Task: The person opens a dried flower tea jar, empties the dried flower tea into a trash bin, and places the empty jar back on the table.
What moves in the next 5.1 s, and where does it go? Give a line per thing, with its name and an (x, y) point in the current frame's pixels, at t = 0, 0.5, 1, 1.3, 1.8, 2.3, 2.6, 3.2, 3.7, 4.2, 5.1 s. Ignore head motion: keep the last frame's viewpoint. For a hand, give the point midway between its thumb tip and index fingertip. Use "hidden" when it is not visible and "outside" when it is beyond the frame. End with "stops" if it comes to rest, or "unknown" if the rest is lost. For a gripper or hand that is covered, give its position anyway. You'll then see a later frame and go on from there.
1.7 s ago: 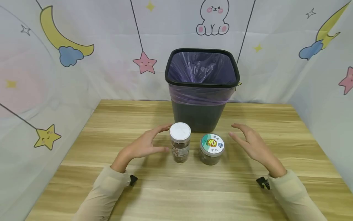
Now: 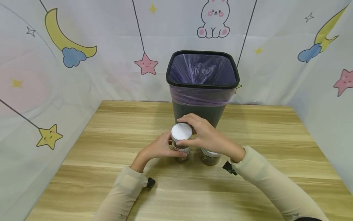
tall clear plastic tea jar: (181, 148) (183, 146) (184, 144) (183, 144) (184, 144) (182, 142) (182, 142) (182, 142) (181, 142) (183, 142) (182, 138)
white round jar lid: (181, 131) (185, 130) (189, 129) (188, 128) (191, 130) (193, 129) (194, 130) (196, 132) (195, 133) (197, 133) (206, 125)
right hand: (175, 133) (178, 134) (180, 132) (177, 129) (181, 132) (183, 130) (185, 133) (184, 134) (184, 137) (189, 136) (201, 125)

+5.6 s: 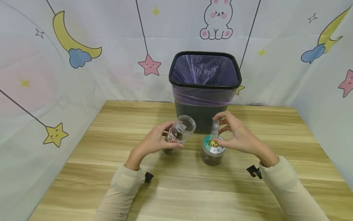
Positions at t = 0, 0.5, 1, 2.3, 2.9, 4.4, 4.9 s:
tall clear plastic tea jar: (177, 134) (165, 126) (164, 126) (164, 126) (159, 119) (152, 77) (157, 65)
white round jar lid: (215, 130) (222, 133) (233, 136) (237, 156) stops
left hand: (179, 134) (167, 125) (166, 125) (165, 125) (160, 118) (155, 78) (158, 65)
right hand: (211, 130) (218, 131) (226, 136) (228, 158) (235, 120) (232, 74) (233, 74)

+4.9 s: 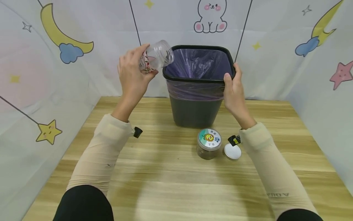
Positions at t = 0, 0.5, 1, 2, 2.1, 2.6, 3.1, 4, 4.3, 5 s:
tall clear plastic tea jar: (151, 60) (155, 54) (157, 47) (161, 45) stops
left hand: (151, 60) (160, 54) (165, 47) (167, 42) (168, 42) (168, 44) (169, 42) (171, 43) stops

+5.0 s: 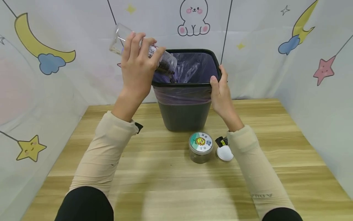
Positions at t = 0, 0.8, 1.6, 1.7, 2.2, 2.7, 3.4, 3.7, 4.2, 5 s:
tall clear plastic tea jar: (143, 51) (144, 50) (142, 46) (146, 49) (148, 50) (144, 52) (133, 58) (135, 60) (132, 65) (135, 90)
left hand: (154, 48) (156, 50) (157, 48) (156, 47) (162, 52) (151, 49) (137, 51) (137, 57) (131, 64) (136, 87)
right hand: (214, 70) (212, 71) (212, 71) (213, 70) (213, 70) (212, 70) (215, 73) (219, 79) (221, 93) (212, 118)

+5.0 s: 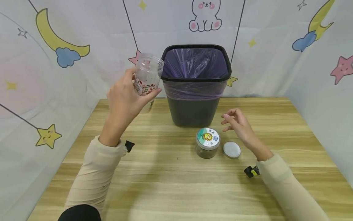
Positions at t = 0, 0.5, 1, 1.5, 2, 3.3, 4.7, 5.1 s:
tall clear plastic tea jar: (147, 85) (154, 104) (156, 115) (159, 125) (161, 131) stops
left hand: (148, 82) (153, 101) (156, 111) (158, 121) (160, 128) (152, 137) (191, 147) (197, 142)
right hand: (221, 115) (219, 125) (220, 126) (218, 129) (218, 130) (219, 131) (222, 131) (222, 131)

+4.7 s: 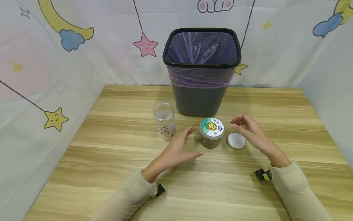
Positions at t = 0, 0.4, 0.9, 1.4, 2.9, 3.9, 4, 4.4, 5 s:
short jar with cartoon sun lid: (211, 133) (211, 133) (211, 132) (210, 131) (211, 123) (210, 119) (210, 119) (211, 121) (209, 117)
left hand: (194, 138) (201, 132) (205, 132) (206, 133) (208, 125) stops
right hand: (228, 123) (228, 123) (215, 123) (204, 129) (205, 123) (205, 119) (205, 119) (208, 122) (201, 115)

